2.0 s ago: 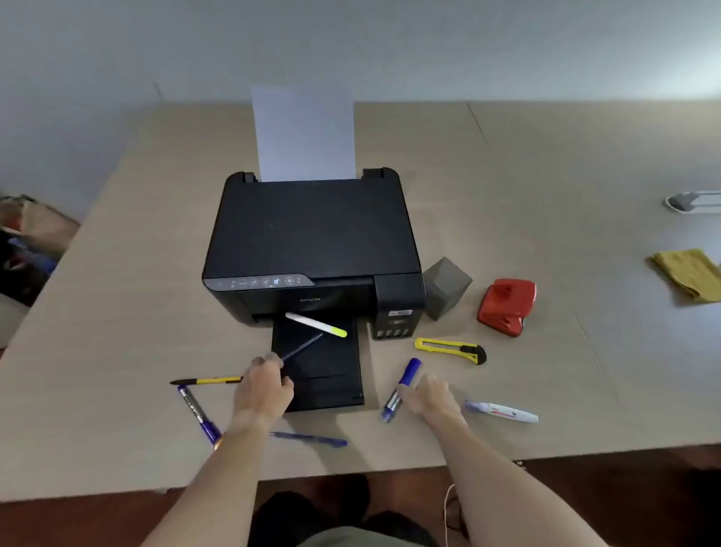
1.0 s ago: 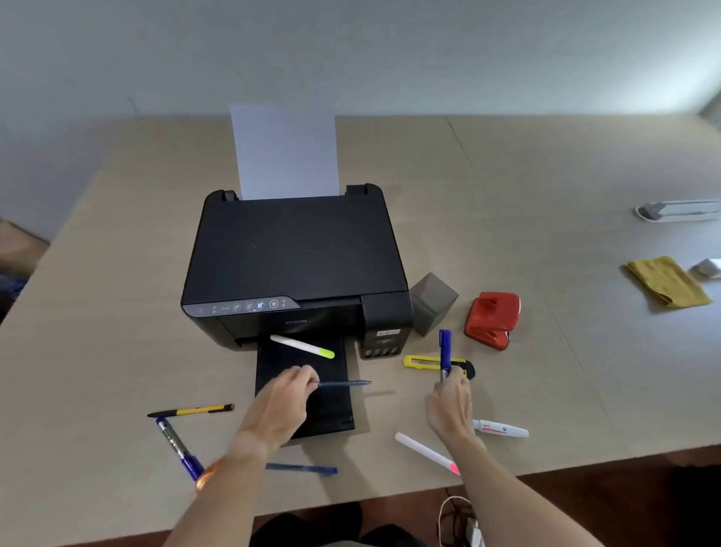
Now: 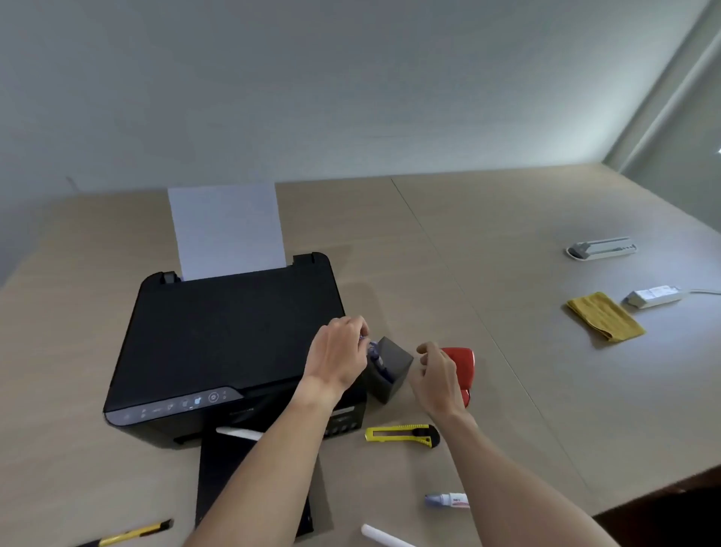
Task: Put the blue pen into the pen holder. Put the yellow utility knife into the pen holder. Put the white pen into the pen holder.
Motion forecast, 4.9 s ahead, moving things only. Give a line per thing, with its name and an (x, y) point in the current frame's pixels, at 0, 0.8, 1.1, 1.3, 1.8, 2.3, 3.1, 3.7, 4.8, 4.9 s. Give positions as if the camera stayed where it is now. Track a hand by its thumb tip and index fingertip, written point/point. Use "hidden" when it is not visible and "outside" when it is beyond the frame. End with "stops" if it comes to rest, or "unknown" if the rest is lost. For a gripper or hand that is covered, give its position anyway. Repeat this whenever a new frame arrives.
yellow utility knife: (402, 434) (402, 434) (404, 435) (412, 446) (455, 375) (406, 350) (395, 360) (387, 368) stops
white highlighter with pink end: (394, 541) (394, 541) (394, 541) outside (392, 529) (392, 406) (387, 353) (390, 377) stops
white correction pen with blue cap: (455, 500) (455, 500) (455, 500) (455, 500) (455, 500) (455, 500) (451, 503) (451, 425) (403, 355) (402, 354)
white highlighter with yellow end: (246, 434) (246, 434) (246, 434) (246, 434) (246, 434) (246, 434) (246, 434) (246, 434) (258, 456) (273, 456)
left hand: (366, 333)/(364, 334) (395, 416)/(399, 419) (373, 515)/(379, 509) (375, 537)/(381, 516) (372, 524)/(370, 514) (388, 376)/(385, 389) (381, 343)/(384, 355) (364, 404)/(376, 411) (261, 523)/(280, 480) (283, 504)/(299, 475)
right hand: (423, 366)/(417, 354) (443, 446)/(436, 425) (432, 453)/(424, 437) (440, 466)/(437, 453) (472, 389)/(474, 397) (417, 344)/(416, 336) (427, 512)/(448, 497) (455, 432)/(450, 427) (409, 356)/(402, 346) (419, 368)/(412, 350)

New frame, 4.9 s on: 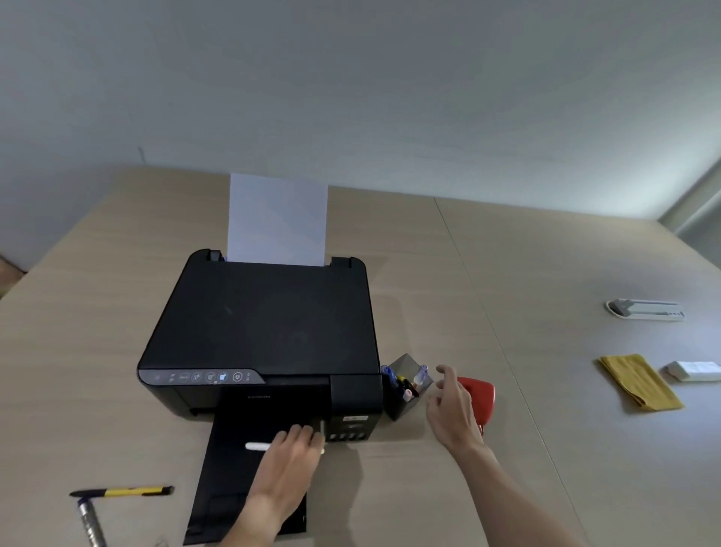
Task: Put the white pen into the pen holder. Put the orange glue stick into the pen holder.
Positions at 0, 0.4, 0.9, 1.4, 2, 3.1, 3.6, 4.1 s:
white highlighter with yellow end: (278, 448) (394, 453) (407, 378) (398, 381) stops
blue ballpoint pen: outside outside outside outside outside (446, 393) (430, 377) (430, 377)
orange tape dispenser: outside outside outside outside outside (358, 433) (395, 367) (414, 376)
left hand: (281, 498)/(302, 472) (410, 418)/(420, 418) (414, 352)/(411, 350) (350, 441)/(353, 439) outside (361, 448)/(363, 417) (396, 370)/(393, 352) (405, 372)/(407, 364)
right hand: (439, 393)/(434, 372) (471, 493)/(462, 477) outside outside/(393, 541) outside (472, 412)/(463, 392) (465, 396)/(453, 354) (469, 439)/(460, 416)

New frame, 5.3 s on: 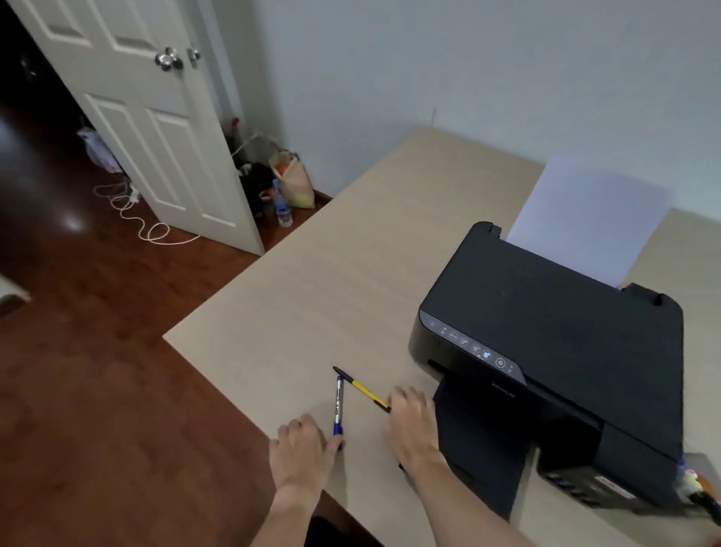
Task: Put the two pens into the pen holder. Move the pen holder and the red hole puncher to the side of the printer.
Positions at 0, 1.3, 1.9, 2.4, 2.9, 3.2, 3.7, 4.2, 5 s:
blue-capped marker: (339, 411) (467, 457) outside outside hidden hidden hidden hidden hidden
yellow and black pen: (364, 390) (542, 514) outside hidden hidden hidden hidden hidden hidden
dark mesh pen holder: (695, 487) (695, 487) (695, 487) (695, 487) (720, 506) (709, 500) (700, 477) (691, 423) hidden
left hand: (340, 431)/(311, 429) (446, 433)/(440, 441) outside outside outside (709, 511)/(704, 441) (696, 467)/(710, 431) (693, 402)/(703, 379) (693, 392)/(696, 365)
right hand: (397, 424)/(391, 416) (586, 526)/(570, 524) outside outside outside outside outside outside outside

